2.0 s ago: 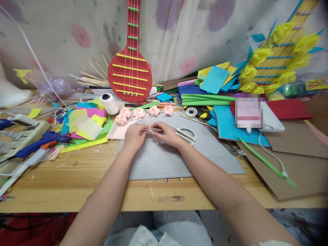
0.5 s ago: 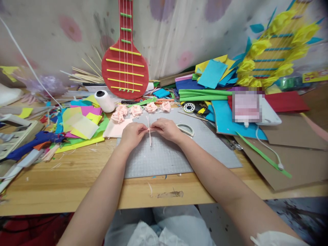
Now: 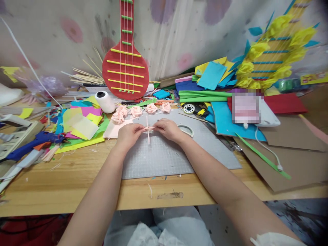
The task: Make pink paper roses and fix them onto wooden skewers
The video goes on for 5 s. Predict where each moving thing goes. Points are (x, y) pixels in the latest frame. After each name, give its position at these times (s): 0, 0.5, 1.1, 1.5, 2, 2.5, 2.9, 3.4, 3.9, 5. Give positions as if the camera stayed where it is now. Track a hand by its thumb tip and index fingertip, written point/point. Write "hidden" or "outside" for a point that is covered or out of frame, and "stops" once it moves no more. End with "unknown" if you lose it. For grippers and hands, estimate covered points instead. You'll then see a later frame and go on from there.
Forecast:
folded pink paper flower piece: (148, 129) (149, 127) (143, 120) (147, 122) (149, 122) (150, 122) (151, 122) (152, 121) (154, 122) (151, 122)
wooden skewer: hidden hidden hidden hidden hidden (170, 112) (156, 122) (156, 121) (156, 123) (158, 120)
scissors with pale handles: (186, 131) (186, 131) (175, 132) (178, 124) (193, 127) stops
left hand: (145, 129)/(145, 129) (144, 129)/(143, 128) (138, 123)/(137, 122) (142, 125)/(141, 126) (146, 124)/(144, 124) (149, 125)/(149, 122) (149, 127)/(150, 122) (145, 129)/(149, 123) (154, 131)/(148, 112) (153, 128)/(148, 115)
right hand: (154, 129)/(152, 129) (158, 126)/(155, 128) (167, 127)/(166, 115) (185, 127)/(181, 124) (193, 117)/(191, 116) (168, 114)/(162, 116) (157, 129)/(155, 120) (158, 127)/(155, 123) (156, 126)/(154, 118) (160, 123)/(155, 121)

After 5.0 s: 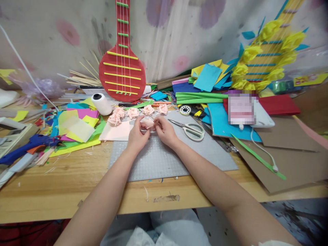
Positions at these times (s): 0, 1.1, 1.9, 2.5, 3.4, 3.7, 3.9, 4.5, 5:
left hand: (149, 130)/(145, 117) (150, 131)/(150, 123) (149, 132)/(151, 124) (150, 131)/(152, 125) (150, 131)/(154, 125) (149, 131)/(154, 125) (148, 131)/(154, 125) (146, 131)/(152, 122) (147, 130)/(150, 122)
right hand: (156, 125)/(152, 123) (154, 131)/(148, 126) (153, 131)/(148, 128) (153, 129)/(150, 128) stops

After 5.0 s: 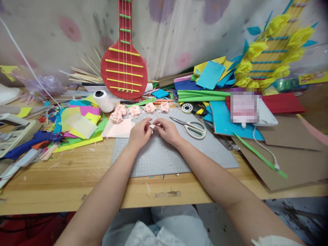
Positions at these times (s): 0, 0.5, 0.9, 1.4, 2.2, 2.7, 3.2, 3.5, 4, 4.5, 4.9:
folded pink paper flower piece: (152, 126) (151, 126) (151, 127) (151, 127) (149, 126) (149, 120) (149, 115) (145, 118) (142, 116) (144, 117) (147, 118)
wooden skewer: (156, 116) (152, 135) (152, 134) (154, 134) (149, 125) (145, 120) (151, 118) (147, 120) (145, 121) (144, 122) (146, 127)
left hand: (149, 127)/(152, 120) (149, 124)/(151, 119) (152, 124)/(149, 119) (152, 126)/(149, 119) (145, 121)/(146, 118) (145, 122)/(142, 117) (148, 120)/(146, 123) (145, 121)/(143, 121) (143, 119)/(140, 120) (146, 120)/(141, 121) (147, 121)/(146, 122)
right hand: (157, 127)/(153, 126) (156, 125)/(152, 121) (155, 126)/(152, 123) (156, 126)/(152, 122) (155, 127)/(150, 124) (156, 128)/(148, 127) (157, 129)/(147, 126) (156, 132)/(145, 130) (156, 130)/(144, 123) (146, 135)/(144, 122) (149, 131)/(145, 127)

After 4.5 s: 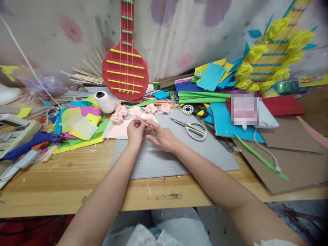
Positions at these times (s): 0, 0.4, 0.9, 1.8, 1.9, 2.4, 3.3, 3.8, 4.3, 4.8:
folded pink paper flower piece: (145, 118) (148, 119) (148, 120) (152, 126) (153, 127) (150, 128) (145, 127) (147, 133) (148, 127) (156, 123)
wooden skewer: (145, 124) (147, 129) (150, 126) hidden hidden hidden (151, 128) (156, 134) (161, 139) (161, 140)
left hand: (147, 121)/(142, 122) (148, 122)/(147, 123) (148, 123)/(147, 123) (152, 126)/(149, 122) (152, 126)/(149, 122) (148, 125)/(147, 125) (144, 122)/(142, 125) (149, 125)/(146, 127) (150, 127)/(152, 126) (155, 126)/(153, 127)
right hand: (147, 137)/(145, 123) (150, 133)/(146, 129) (153, 128)/(150, 123) (155, 128)/(155, 125) (156, 129)/(156, 125) (152, 130)/(156, 121) (154, 130)/(156, 132) (153, 131)/(147, 127) (157, 121)/(156, 120) (156, 122)/(156, 121)

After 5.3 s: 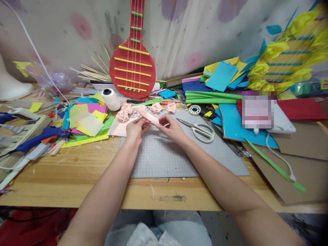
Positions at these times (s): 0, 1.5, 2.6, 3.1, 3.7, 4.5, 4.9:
wooden skewer: hidden (156, 122) (157, 123) (155, 125) (153, 126) stops
left hand: (147, 117)/(146, 119) (151, 122)/(149, 123) (149, 122)/(148, 122) (148, 123)/(149, 123) (150, 120)/(148, 124) (151, 120)/(147, 124) (146, 120)/(145, 126)
right hand: (156, 125)/(159, 123) (161, 124)/(165, 127) (162, 123)/(164, 131) (160, 127)/(160, 130) (158, 130)/(159, 133) (158, 132)/(158, 134) (158, 133)/(158, 134)

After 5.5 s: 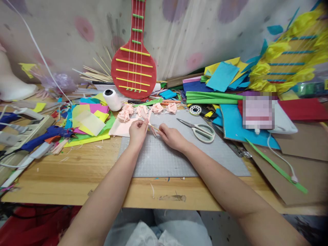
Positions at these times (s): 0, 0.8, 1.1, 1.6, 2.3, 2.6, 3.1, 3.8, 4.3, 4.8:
wooden skewer: (154, 128) (153, 128) (155, 127) (156, 126) (152, 125) (152, 126) (155, 126) (163, 120) (160, 121) (158, 120)
left hand: (147, 119)/(146, 126) (149, 121)/(147, 126) (150, 121)/(147, 123) (149, 123)/(149, 122) (148, 123)/(147, 124) (148, 125)/(148, 124) (149, 123)/(150, 124) (146, 120)/(145, 120) (154, 123)/(150, 124) (153, 122)/(145, 121)
right hand: (158, 132)/(159, 132) (158, 132)/(158, 132) (158, 131)/(159, 132) (160, 129)/(160, 131) (157, 133)/(158, 135) (158, 133)/(158, 136) (158, 131)/(160, 132) (165, 124)/(166, 126) (157, 129)/(162, 131) (158, 127)/(162, 130)

